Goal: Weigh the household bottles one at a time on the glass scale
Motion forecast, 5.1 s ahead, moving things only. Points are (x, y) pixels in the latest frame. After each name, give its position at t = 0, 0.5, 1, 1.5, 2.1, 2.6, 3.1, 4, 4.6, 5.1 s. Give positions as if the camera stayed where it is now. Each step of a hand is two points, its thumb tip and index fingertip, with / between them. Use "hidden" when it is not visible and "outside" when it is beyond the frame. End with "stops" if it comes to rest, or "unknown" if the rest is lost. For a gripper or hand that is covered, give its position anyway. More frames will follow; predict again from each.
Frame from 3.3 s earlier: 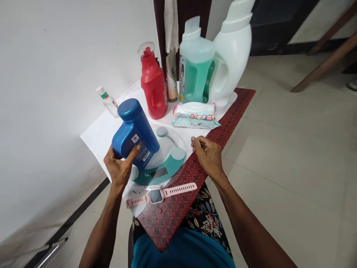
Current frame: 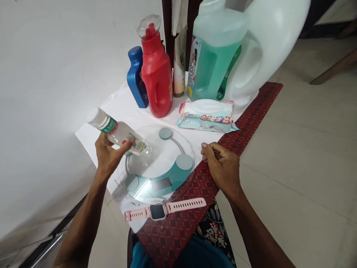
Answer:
small clear bottle with white cap: (123, 136) (140, 147) (139, 146) (112, 116) (121, 82) stops
red detergent bottle: (156, 73) (156, 73) (156, 73) (156, 73) (156, 73) (156, 73) (158, 68) (111, 130) (122, 140) (121, 137)
left hand: (133, 137)/(121, 133) (155, 160)/(138, 141) (147, 169)/(129, 141) (129, 128)/(114, 123) (134, 91)/(123, 92) (131, 85)/(122, 85) (156, 70)/(155, 91) (112, 151)/(103, 175) (116, 171)/(122, 183) (80, 176)/(100, 167)

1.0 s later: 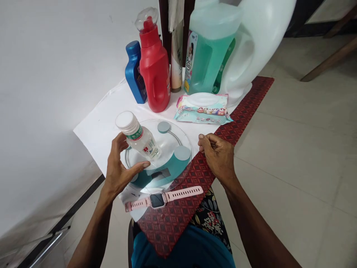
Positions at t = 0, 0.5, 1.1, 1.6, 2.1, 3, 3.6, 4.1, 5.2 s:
small clear bottle with white cap: (139, 138) (112, 109) (119, 78) stops
red detergent bottle: (155, 67) (155, 67) (155, 67) (155, 67) (156, 62) (113, 120) (123, 130) (122, 127) (68, 105)
left hand: (148, 159)/(129, 133) (129, 120)/(114, 116) (132, 87)/(121, 88) (130, 79)/(121, 79) (155, 64)/(153, 85) (115, 137)/(106, 162) (119, 156)/(124, 171) (84, 163)/(102, 157) (65, 101)/(69, 117)
right hand: (199, 135)/(200, 149) (199, 134)/(201, 149) (200, 132)/(202, 148) (201, 132)/(203, 148) (203, 131)/(204, 148) (202, 135)/(201, 148) (200, 135)/(199, 148) (200, 134)/(200, 148) (189, 132)/(198, 147)

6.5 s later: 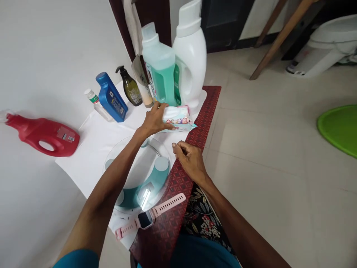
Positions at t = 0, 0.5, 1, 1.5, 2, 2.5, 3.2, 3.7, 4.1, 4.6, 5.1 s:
blue plastic bottle: (112, 98) (112, 98) (112, 98) (112, 98) (112, 98) (112, 98) (112, 98) (113, 101) (100, 127) (114, 153) (114, 152)
pack of wet wipes: (177, 118) (140, 116) (135, 168) (125, 177) (120, 164) (75, 150) (71, 151) stops
left hand: (173, 130)/(168, 108) (144, 134)/(122, 116) (136, 179)/(121, 159) (75, 181)/(63, 157) (121, 176)/(103, 160) (81, 151)/(66, 148) (118, 108)/(106, 103) (113, 104)/(106, 105) (103, 138)/(89, 138) (119, 168)/(103, 169) (81, 182)/(82, 164)

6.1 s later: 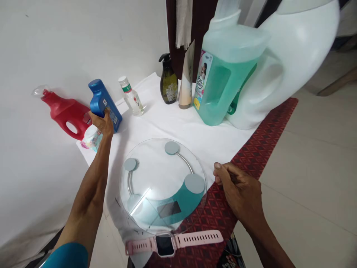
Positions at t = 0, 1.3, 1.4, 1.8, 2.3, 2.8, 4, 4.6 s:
blue plastic bottle: (105, 106) (103, 98) stops
small clear bottle with white cap: (132, 97) (131, 104) (128, 108) (141, 166) (144, 174) (144, 170) (104, 114) (104, 112)
left hand: (108, 108)/(98, 113) (137, 106)/(130, 105) (139, 112)/(131, 110) (157, 174)/(144, 161) (156, 196)/(128, 153) (157, 185)/(140, 167) (115, 116)/(92, 113) (192, 81)/(185, 85)
right hand: (214, 163)/(216, 181) (217, 162)/(219, 182) (216, 162)/(217, 180) (214, 166)/(213, 181) (215, 170)/(213, 182) (213, 169)/(212, 181) (222, 165)/(219, 183) (226, 163)/(230, 185)

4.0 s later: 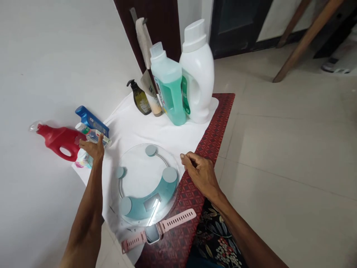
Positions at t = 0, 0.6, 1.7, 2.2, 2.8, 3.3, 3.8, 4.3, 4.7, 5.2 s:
beige lotion tube: (151, 93) (151, 90) (113, 148) (116, 162) (105, 156) (92, 137) (86, 140) (83, 140) stops
left hand: (103, 134)/(83, 136) (156, 97)/(152, 100) (118, 155)/(115, 157) (125, 175)/(118, 166) (117, 163)/(114, 161) (97, 139)/(94, 139) (93, 144)/(88, 145) (93, 142)/(76, 143) (123, 119)/(103, 111) (146, 98)/(138, 95)
right hand: (181, 154)/(185, 169) (183, 152)/(191, 168) (179, 156)/(183, 169) (177, 157)/(183, 169) (179, 156)/(184, 169) (178, 156)/(184, 169) (181, 154)/(184, 167) (180, 154)/(184, 168) (180, 154)/(185, 168) (184, 152)/(194, 167)

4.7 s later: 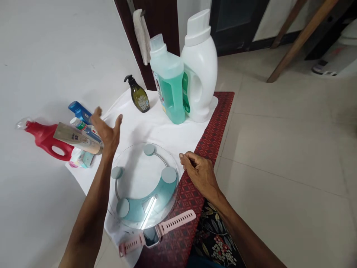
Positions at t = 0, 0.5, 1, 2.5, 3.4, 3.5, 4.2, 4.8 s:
dark olive pump bottle: (139, 95) (138, 94) (126, 111) (107, 166) (99, 128) (99, 127) (104, 126) (104, 126)
translucent jug of green detergent: (168, 82) (168, 82) (168, 82) (168, 82) (168, 82) (168, 82) (167, 79) (135, 85)
left hand: (120, 117)/(98, 108) (144, 95)/(135, 92) (136, 115)/(124, 111) (122, 170)/(107, 162) (109, 126)/(96, 132) (111, 125)/(96, 133) (186, 92)/(176, 98) (126, 80)/(130, 105)
right hand: (180, 154)/(185, 169) (184, 152)/(194, 168) (182, 154)/(187, 169) stops

